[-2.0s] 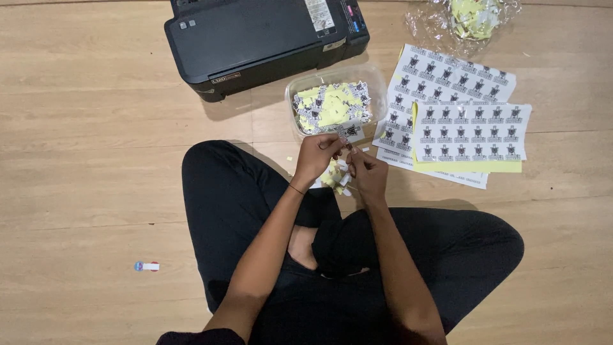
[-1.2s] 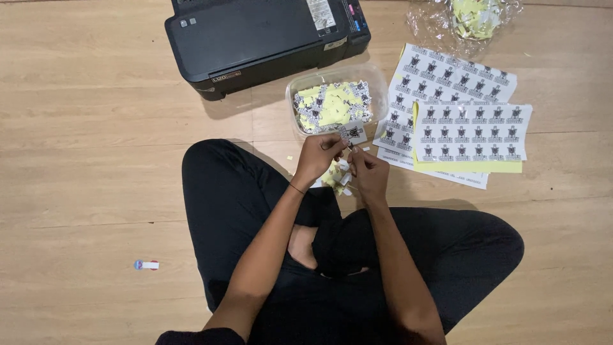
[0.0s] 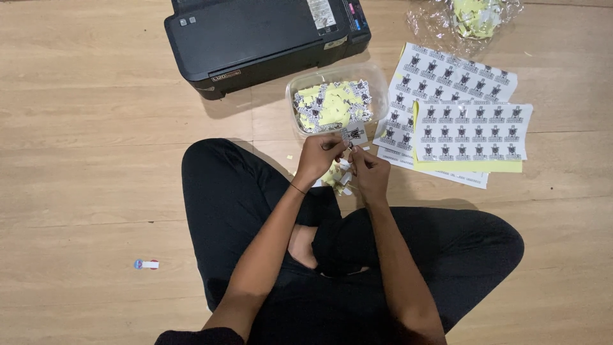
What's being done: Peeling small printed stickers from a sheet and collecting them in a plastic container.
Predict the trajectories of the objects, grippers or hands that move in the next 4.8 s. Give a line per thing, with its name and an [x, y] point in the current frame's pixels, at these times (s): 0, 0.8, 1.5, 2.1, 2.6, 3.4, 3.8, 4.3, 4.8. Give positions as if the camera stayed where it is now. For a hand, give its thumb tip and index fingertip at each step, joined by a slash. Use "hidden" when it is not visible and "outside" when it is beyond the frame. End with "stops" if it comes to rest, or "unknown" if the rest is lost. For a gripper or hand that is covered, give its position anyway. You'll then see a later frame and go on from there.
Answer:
small black thread snips: [352, 154] [351, 156] [356, 157] [353, 154] [354, 154] [353, 155] [353, 155] [355, 156] [367, 153]
left hand: [344, 146]/[347, 148] [343, 146]/[347, 145] [349, 146]/[350, 143] [349, 141]/[349, 143] [349, 142]/[349, 144] [348, 143]/[348, 147] [348, 144]/[347, 146] [348, 144]/[342, 131] [346, 143]/[345, 147]
right hand: [357, 149]/[348, 162] [357, 152]/[349, 153] [361, 147]/[351, 157] [358, 148]/[354, 143] [358, 148]/[355, 143] [359, 148]/[354, 147] [358, 149]/[354, 146] [358, 149]/[357, 144] [349, 152]/[366, 136]

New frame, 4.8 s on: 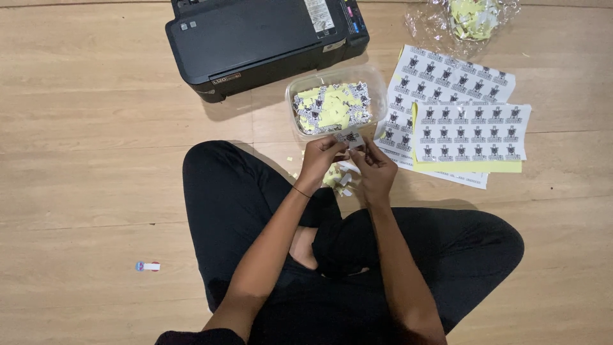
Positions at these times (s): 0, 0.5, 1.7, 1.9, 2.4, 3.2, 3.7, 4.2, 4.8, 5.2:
small black thread snips: [367, 153] [375, 150] [357, 154] [356, 153] [355, 152] [354, 157] stops
left hand: [346, 144]/[345, 148] [348, 148]/[348, 142] [346, 143]/[343, 135] stops
right hand: [348, 152]/[366, 136] [359, 149]/[380, 134] [349, 154]/[357, 144] stops

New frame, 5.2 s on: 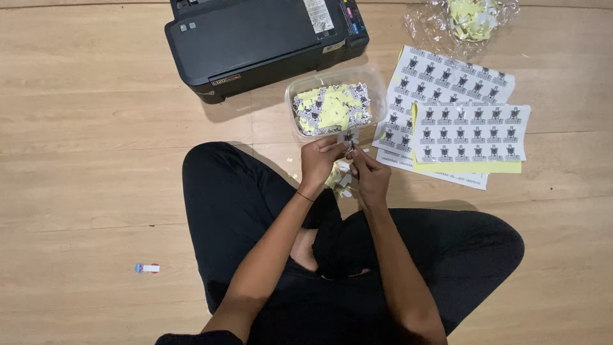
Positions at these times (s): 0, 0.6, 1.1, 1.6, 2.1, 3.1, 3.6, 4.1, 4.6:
small black thread snips: [354, 160] [359, 160] [371, 158] [384, 159] [363, 158] [357, 162] stops
left hand: [347, 144]/[340, 137] [345, 143]/[339, 138] [348, 148]/[347, 142] [338, 137]/[337, 133] [339, 137]/[337, 128] [344, 139]/[345, 136] stops
right hand: [354, 151]/[358, 143] [362, 149]/[364, 141] [355, 149]/[359, 148] [369, 151]/[372, 151] [346, 157]/[348, 160] [363, 146]/[349, 154] [357, 152]/[354, 142] stops

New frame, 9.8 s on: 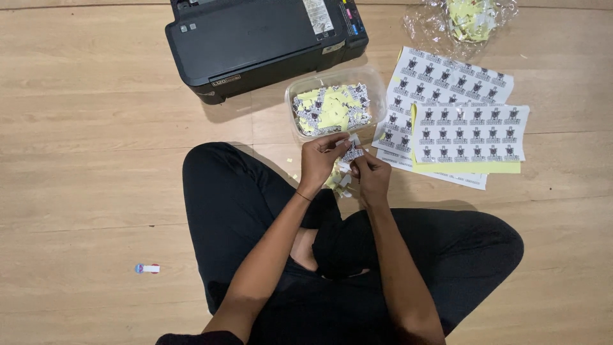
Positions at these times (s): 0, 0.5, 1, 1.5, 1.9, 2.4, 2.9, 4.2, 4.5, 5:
small printed sticker piece: [351, 148] [350, 148] [339, 148] [337, 139] [336, 133] [333, 134] [344, 141] stops
small black thread snips: [357, 165] [357, 164] [367, 159] [365, 152] [350, 153] [359, 160] [364, 157] [351, 156] stops
left hand: [351, 146]/[348, 135] [344, 142]/[353, 129] [344, 154]/[346, 139] [344, 141]/[338, 136] [343, 140]/[337, 139] [339, 142]/[332, 138] [348, 147]/[341, 149] [346, 141]/[336, 148] [347, 142]/[340, 146] [349, 144]/[341, 148]
right hand: [357, 154]/[359, 144] [359, 153]/[360, 141] [350, 154]/[353, 153] [360, 146]/[351, 146] [351, 152]/[342, 162] [362, 148]/[351, 151] [350, 150]/[355, 148] [355, 149]/[346, 168] stops

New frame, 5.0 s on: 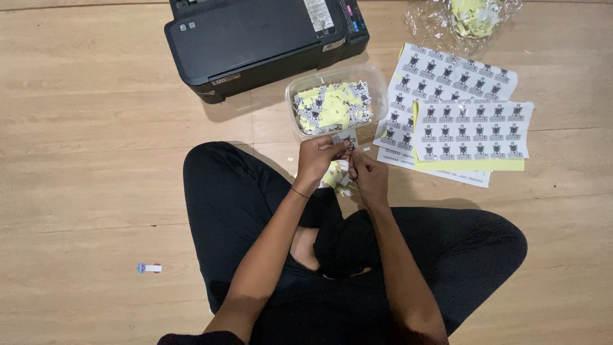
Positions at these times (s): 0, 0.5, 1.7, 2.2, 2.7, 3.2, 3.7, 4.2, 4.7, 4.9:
small printed sticker piece: [344, 139] [344, 139] [350, 137] [345, 131] [349, 131] [350, 133] [350, 132] [352, 134] [359, 141] [366, 139]
small black thread snips: [352, 157] [352, 157] [361, 164] [353, 155] [352, 152] [353, 153] [353, 152] [355, 152] [377, 152] [386, 151]
left hand: [350, 144]/[342, 149] [347, 145]/[341, 148] [348, 142]/[342, 137] [343, 135]/[339, 130] [347, 137]/[342, 133] [348, 138]/[343, 133] [347, 139]/[343, 134] [350, 139]/[345, 135] [354, 146]/[351, 143] [358, 154]/[359, 145]
right hand: [355, 149]/[348, 170] [355, 150]/[348, 170] [364, 148]/[355, 154] [355, 150]/[343, 160] [354, 151]/[351, 141] [354, 152]/[353, 142] [355, 152]/[353, 143] [356, 152]/[353, 143] [367, 147]/[364, 153] [374, 143]/[372, 154]

